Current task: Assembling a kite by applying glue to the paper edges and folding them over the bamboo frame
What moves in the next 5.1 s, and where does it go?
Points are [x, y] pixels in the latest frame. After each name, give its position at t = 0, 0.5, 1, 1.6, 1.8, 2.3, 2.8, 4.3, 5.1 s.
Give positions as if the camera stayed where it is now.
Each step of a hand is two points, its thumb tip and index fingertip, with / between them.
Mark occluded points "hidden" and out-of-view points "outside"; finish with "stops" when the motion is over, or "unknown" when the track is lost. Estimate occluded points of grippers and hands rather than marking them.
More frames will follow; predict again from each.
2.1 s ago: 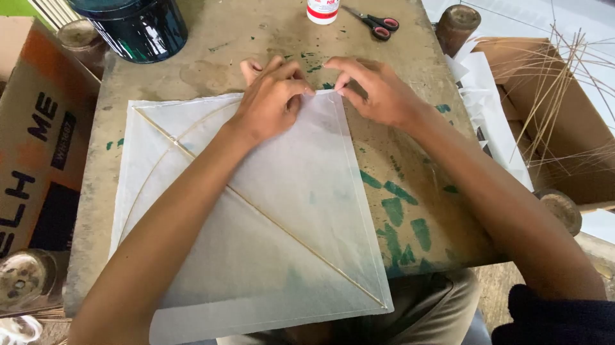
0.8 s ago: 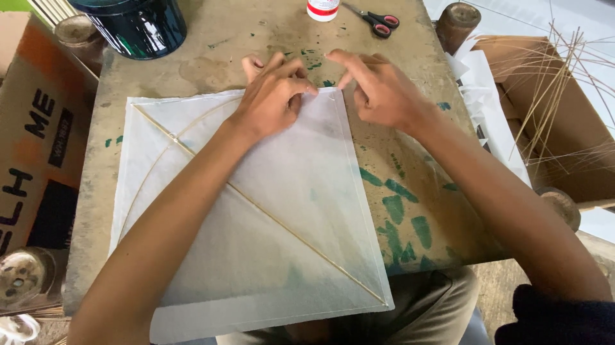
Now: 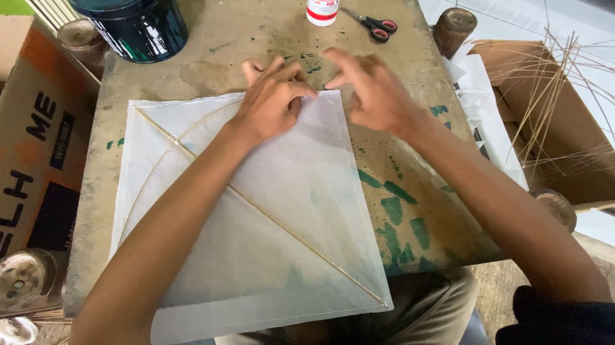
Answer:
left hand: [289, 96]/[318, 98] [288, 97]/[302, 89] [270, 102]/[289, 87] [268, 103]/[287, 88] [267, 105]/[283, 86] [236, 109]/[247, 101] [221, 113]/[224, 102] [193, 115]/[193, 104] [177, 127]/[181, 105]
right hand: [355, 96]/[324, 57] [324, 99]/[313, 53] [320, 100]/[307, 52] [311, 104]/[295, 54] [309, 104]/[293, 55] [282, 102]/[268, 44] [255, 103]/[234, 51] [211, 106]/[193, 52] [213, 108]/[187, 60]

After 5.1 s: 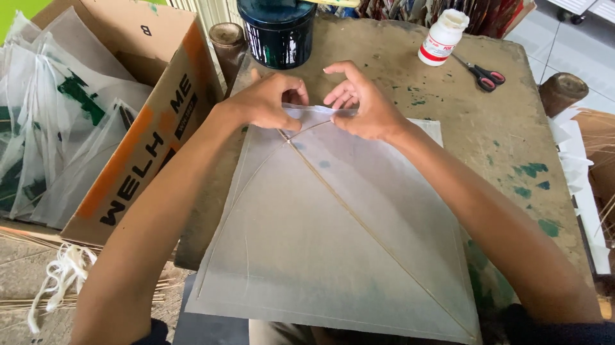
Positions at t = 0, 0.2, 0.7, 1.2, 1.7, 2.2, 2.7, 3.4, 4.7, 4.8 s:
left hand: [298, 128]/[304, 110] [297, 126]/[304, 109] [307, 128]/[306, 111] [324, 116]/[317, 108] [324, 124]/[325, 126] [323, 124]/[325, 127] [322, 124]/[327, 105] [325, 124]/[327, 115] [302, 137]/[290, 113] [301, 138]/[287, 112]
right hand: [332, 118]/[326, 74] [333, 117]/[327, 72] [339, 109]/[331, 68] [337, 107]/[331, 65] [339, 109]/[333, 64] [340, 109]/[334, 64] [338, 108]/[341, 64] [341, 119]/[338, 67] [343, 121]/[331, 81] [340, 121]/[327, 82]

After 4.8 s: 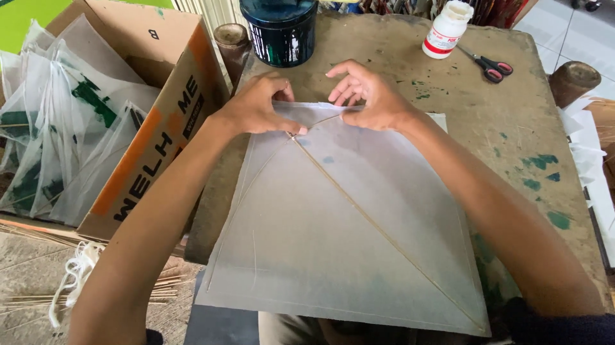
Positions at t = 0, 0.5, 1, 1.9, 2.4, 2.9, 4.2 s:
left hand: [304, 134]/[289, 109] [303, 132]/[279, 110] [305, 132]/[269, 109] [298, 136]/[273, 107] [302, 136]/[267, 100] [304, 136]/[305, 93] [310, 131]/[309, 120]
right hand: [343, 117]/[328, 78] [340, 118]/[328, 81] [354, 116]/[345, 81] [347, 121]/[335, 80] [362, 120]/[354, 81] [343, 121]/[327, 78] [442, 101]/[436, 71]

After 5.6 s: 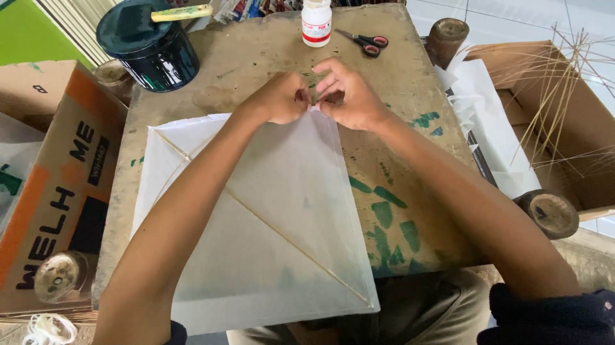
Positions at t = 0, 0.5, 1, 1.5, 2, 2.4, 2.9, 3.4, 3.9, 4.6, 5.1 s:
translucent white paper kite with bamboo frame: [253, 211] [245, 214] [245, 216] [250, 224] [249, 224] [251, 225] [257, 222] [246, 223] [253, 226] [215, 156] [211, 69]
left hand: [298, 105]/[307, 114] [314, 102]/[317, 100] [306, 103]/[313, 100] [307, 109]/[309, 107] [307, 103]/[305, 106] [301, 111]/[305, 107] [311, 103]/[313, 101] [330, 74]/[333, 74] [392, 181]/[361, 185] [284, 136]/[301, 125] [282, 66]/[307, 55]
right hand: [319, 108]/[314, 73] [325, 96]/[331, 59] [329, 100]/[336, 58] [326, 102]/[332, 59] [326, 102]/[332, 58] [326, 95]/[332, 57] [335, 100]/[348, 68] [343, 99]/[357, 49] [333, 117]/[358, 39] [344, 117]/[373, 41] [354, 143]/[372, 71]

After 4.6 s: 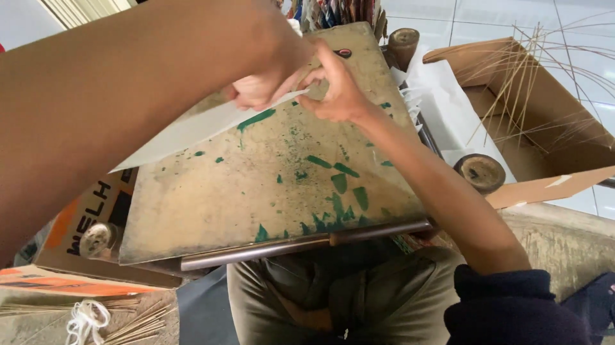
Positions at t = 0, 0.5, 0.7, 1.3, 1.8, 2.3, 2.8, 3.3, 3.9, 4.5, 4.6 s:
translucent white paper kite with bamboo frame: [197, 123] [194, 69] [203, 66] [196, 69] [227, 79] [242, 96] [241, 98] [245, 104] [238, 106] [228, 110] [226, 111]
left hand: [236, 103]/[252, 99] [243, 65]/[261, 56] [268, 60]/[278, 59] [282, 74]/[291, 70] [264, 120]/[272, 110] [240, 184]/[254, 153] [235, 191]/[248, 166] [229, 200]/[245, 170] [234, 211]/[249, 169] [197, 203]/[188, 176] [197, 200]/[189, 182]
right hand: [294, 98]/[300, 41] [305, 118]/[306, 62] [309, 123]/[309, 69] [308, 136]/[318, 76] [320, 142]/[317, 85] [335, 153]/[328, 89] [340, 153]/[336, 91] [349, 155]/[343, 92] [348, 159]/[345, 91] [217, 195]/[196, 180] [213, 195]/[188, 178]

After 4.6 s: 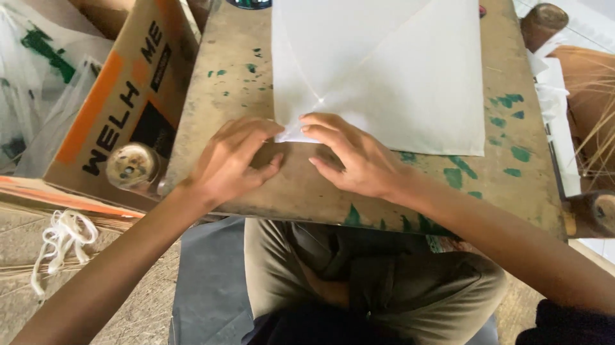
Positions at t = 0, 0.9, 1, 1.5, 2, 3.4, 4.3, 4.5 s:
translucent white paper kite with bamboo frame: [376, 50] [370, 52] [371, 52] [371, 52] [373, 49] [357, 67] [366, 85] [372, 84]
left hand: [281, 155]/[283, 131] [282, 156]/[290, 142] [282, 157]/[290, 142] [276, 145]/[274, 118] [291, 151]/[290, 122] [284, 171]/[291, 156] [353, 192]/[366, 165] [356, 193]/[365, 170]
right hand: [312, 159]/[300, 131] [303, 157]/[297, 125] [301, 157]/[296, 126] [323, 147]/[325, 109] [321, 148]/[321, 113] [305, 169]/[308, 150] [387, 184]/[395, 157] [390, 190]/[397, 162]

